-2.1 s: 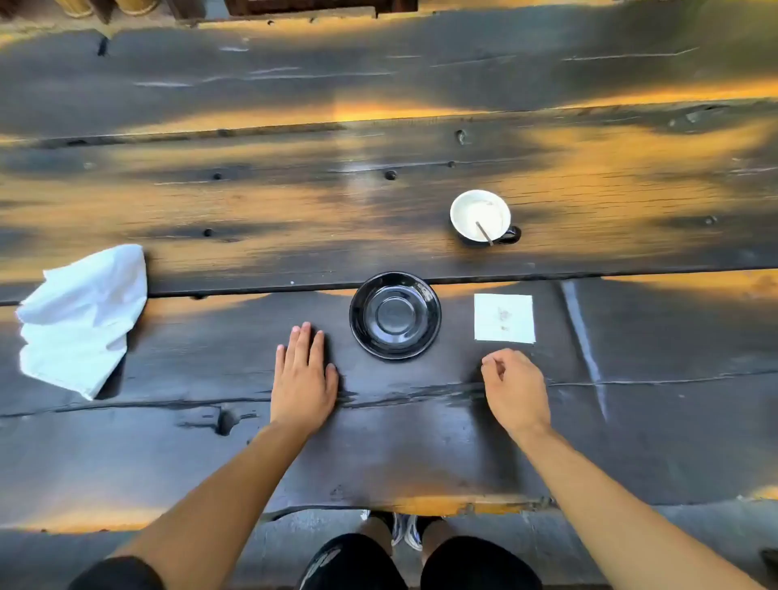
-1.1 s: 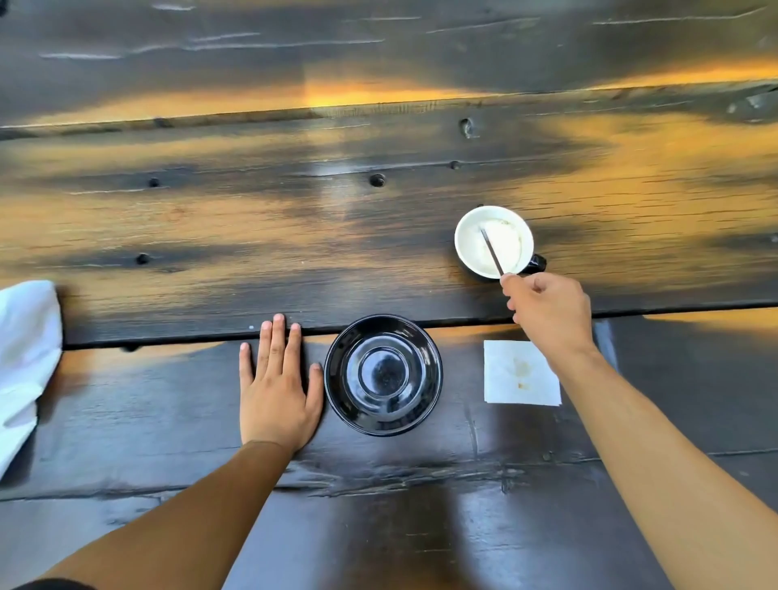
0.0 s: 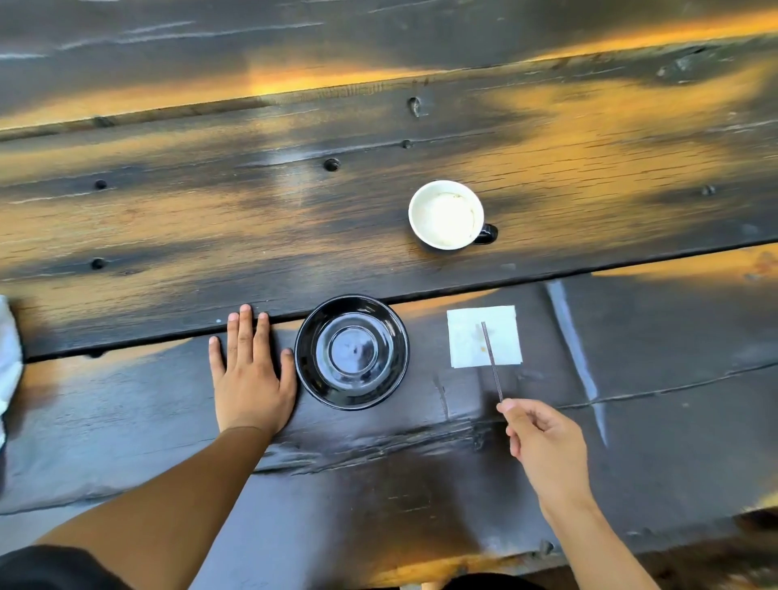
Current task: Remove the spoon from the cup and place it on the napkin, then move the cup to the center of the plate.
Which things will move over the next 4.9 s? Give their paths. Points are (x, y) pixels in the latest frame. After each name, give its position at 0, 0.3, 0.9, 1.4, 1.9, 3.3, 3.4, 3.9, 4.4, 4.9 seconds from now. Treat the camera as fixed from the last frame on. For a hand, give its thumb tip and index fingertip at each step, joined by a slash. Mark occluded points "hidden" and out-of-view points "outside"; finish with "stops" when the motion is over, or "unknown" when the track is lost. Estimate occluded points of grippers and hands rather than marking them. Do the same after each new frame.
thin metal spoon: (492, 361) (491, 368) (465, 373) stops
black cup with white interior: (446, 217) (446, 217) (446, 217) (447, 216) (444, 219) (351, 344) stops
right hand: (507, 407)/(497, 406) (495, 405)/(496, 435) (514, 264)/(502, 265) (492, 218)/(487, 242) (484, 233)/(491, 254) (399, 339)/(419, 362) (400, 340)/(419, 363) (397, 337)/(414, 361) (395, 333)/(400, 358) (426, 333)/(409, 336)

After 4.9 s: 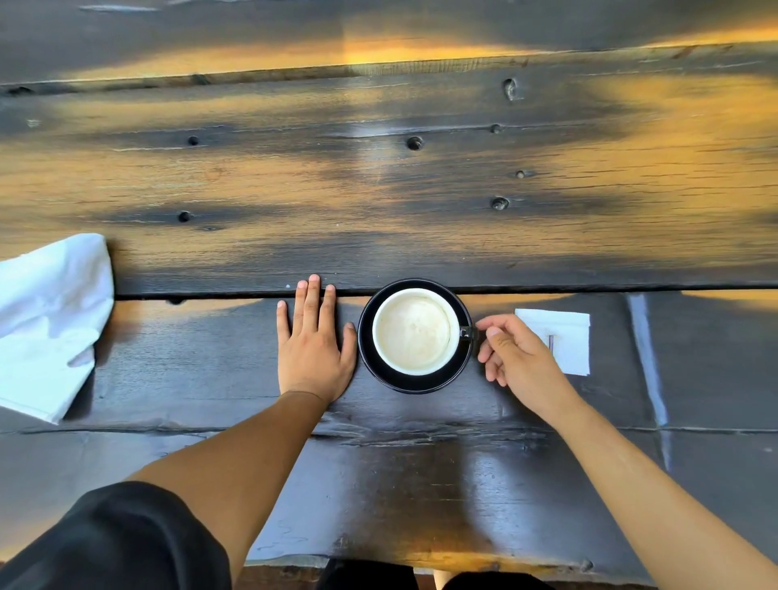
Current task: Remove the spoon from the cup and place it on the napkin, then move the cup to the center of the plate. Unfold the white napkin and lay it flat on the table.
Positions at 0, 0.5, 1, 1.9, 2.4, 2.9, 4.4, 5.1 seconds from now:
white cloth napkin: (50, 322) (50, 322) (50, 322) (50, 322) (50, 322) (50, 322) outside outside
left hand: (344, 323)/(323, 287) (346, 323)/(323, 286) (341, 489)/(328, 457) outside outside outside outside outside
right hand: (492, 329)/(475, 330) (483, 383)/(469, 379) (468, 479)/(471, 486) outside (244, 562)/(241, 588) (131, 502)/(117, 518) outside/(23, 355) (69, 115)/(72, 118)

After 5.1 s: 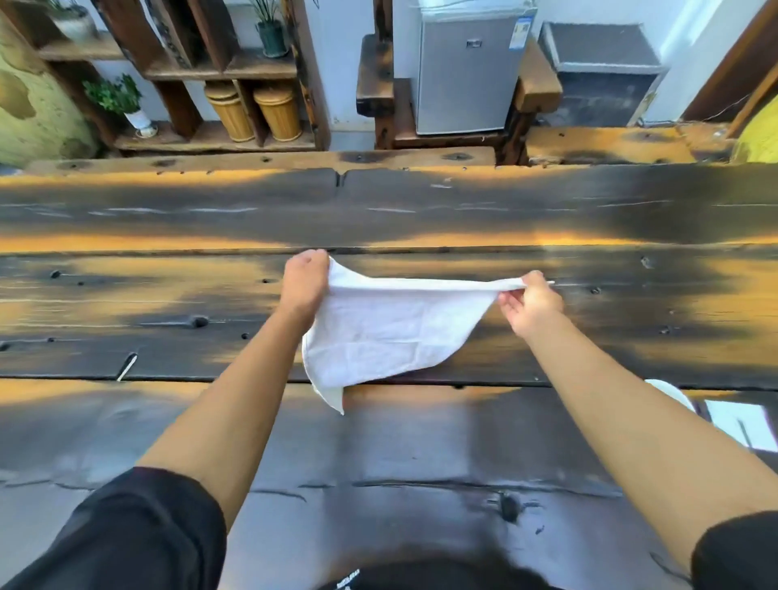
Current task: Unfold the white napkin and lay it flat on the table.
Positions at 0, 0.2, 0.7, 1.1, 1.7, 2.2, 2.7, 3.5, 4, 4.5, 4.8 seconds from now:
white cloth napkin: (395, 324) (435, 245) (438, 371) (432, 415) stops
left hand: (324, 256)/(317, 259) (308, 178)/(311, 188) (328, 422)/(334, 429) (314, 505)/(324, 506) (361, 392)/(358, 371) (362, 370)/(356, 344) (364, 370)/(358, 343) (363, 370)/(358, 344) (361, 388)/(355, 360) (349, 440)/(345, 406) (350, 440)/(346, 404)
right hand: (522, 277)/(521, 277) (579, 224)/(583, 217) (553, 415)/(552, 410) (547, 511)/(543, 515) (423, 404)/(429, 384) (385, 370)/(394, 346) (486, 367)/(505, 344) (454, 370)/(467, 345) (442, 377)/(456, 355) (367, 438)/(375, 407) (476, 444)/(495, 413)

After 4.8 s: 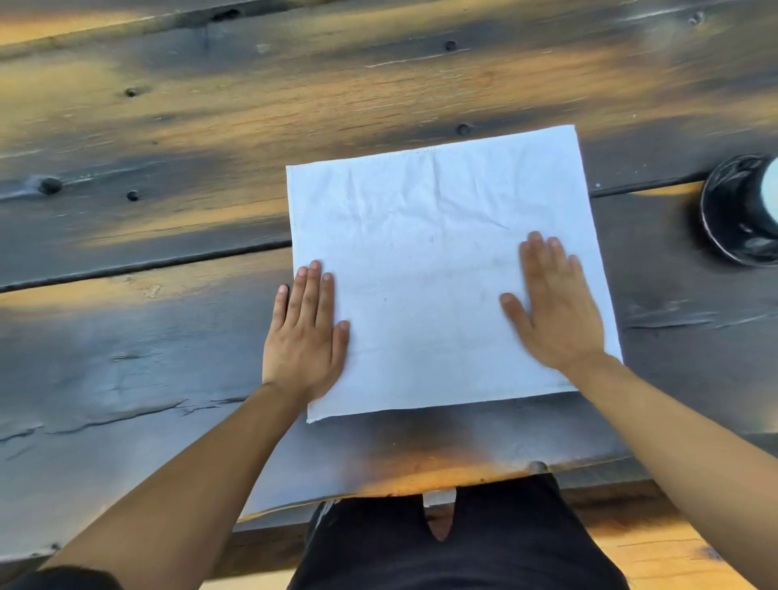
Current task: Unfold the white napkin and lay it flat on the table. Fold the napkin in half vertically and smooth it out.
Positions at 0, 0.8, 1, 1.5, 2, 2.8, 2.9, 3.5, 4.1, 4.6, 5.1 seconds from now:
white cloth napkin: (447, 270) (447, 270) (447, 270) (447, 270) (453, 273) (461, 233) (458, 214) (443, 202) stops
left hand: (338, 320)/(321, 275) (344, 341)/(322, 296) (346, 340)/(324, 295) (338, 374)/(326, 343) (321, 425)/(322, 419) (288, 261)/(299, 265) (285, 229)/(295, 237) (282, 165)/(289, 184) (284, 173)/(281, 181) (309, 210)/(295, 179) (318, 218)/(297, 185)
right hand: (512, 294)/(535, 248) (405, 330)/(403, 288) (506, 313)/(521, 268) (570, 337)/(572, 299) (611, 380)/(602, 368) (634, 207)/(623, 218) (628, 173)/(614, 186) (570, 110)/(567, 121) (567, 111)/(567, 127) (395, 183)/(392, 165) (345, 206)/(352, 170)

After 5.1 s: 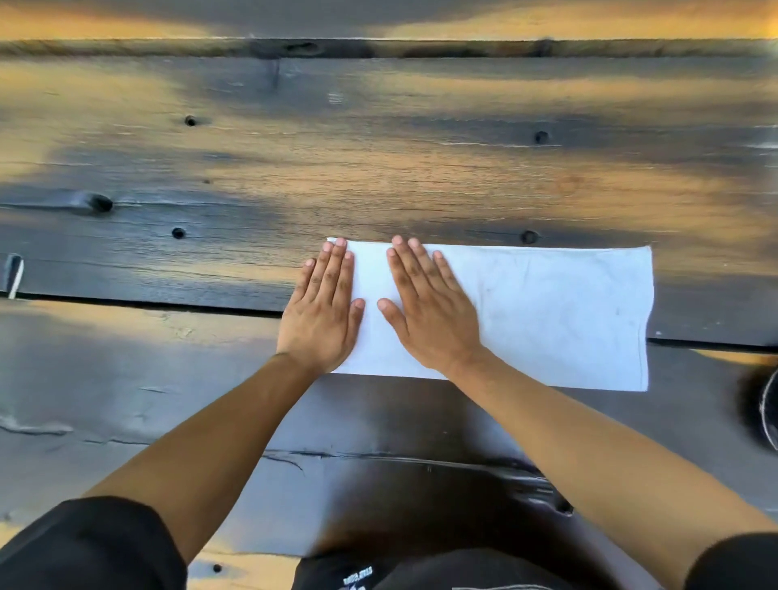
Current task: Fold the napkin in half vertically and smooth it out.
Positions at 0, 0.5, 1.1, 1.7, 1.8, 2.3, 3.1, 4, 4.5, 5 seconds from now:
left hand: (356, 298)/(342, 255) (357, 297)/(341, 253) (355, 301)/(342, 254) (357, 298)/(343, 252) (358, 296)/(344, 251) (359, 334)/(351, 286) (363, 331)/(349, 285) (362, 332)/(349, 285) (361, 331)/(345, 286) (325, 352)/(313, 351)
right hand: (386, 298)/(401, 253) (570, 282)/(604, 237) (357, 301)/(371, 255) (574, 286)/(602, 243) (576, 281)/(605, 241) (356, 325)/(370, 279) (549, 332)/(578, 290) (529, 336)/(553, 288) (568, 335)/(594, 294) (638, 358)/(668, 349)

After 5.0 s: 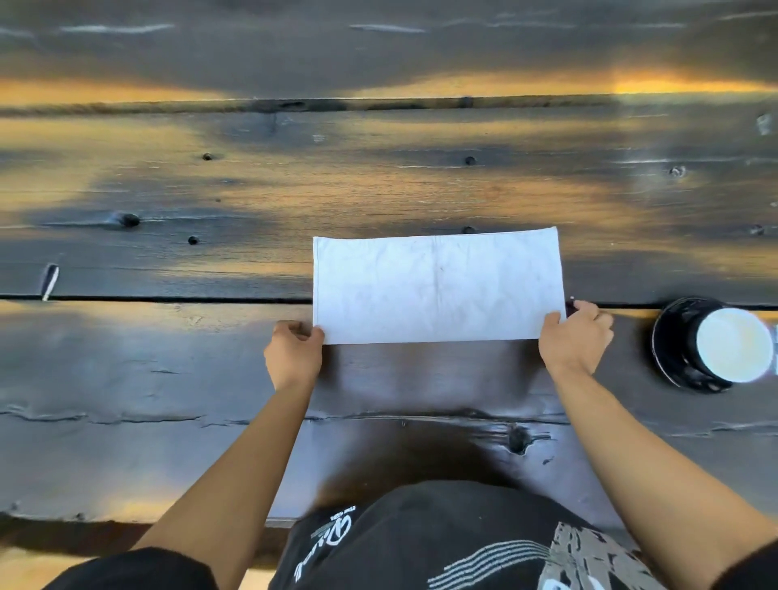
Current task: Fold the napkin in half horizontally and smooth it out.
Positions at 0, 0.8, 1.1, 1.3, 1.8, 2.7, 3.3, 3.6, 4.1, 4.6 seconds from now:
white cloth napkin: (439, 288) (437, 325) (419, 339) (395, 321) (371, 318) stops
left hand: (314, 326)/(303, 328) (414, 320)/(410, 321) (505, 273)/(480, 278) (430, 263)/(429, 259) (339, 272)/(339, 272) (330, 325)/(333, 294) (328, 335)/(325, 297) (328, 332)/(325, 294) (332, 298)/(328, 261) (334, 296)/(328, 257)
right hand: (558, 315)/(581, 308) (533, 346)/(531, 316) (449, 350)/(455, 313) (392, 351)/(396, 311) (315, 350)/(321, 317) (341, 319)/(348, 287) (394, 341)/(417, 305) (392, 328)/(416, 294) (338, 292)/(359, 257) (411, 289)/(441, 258)

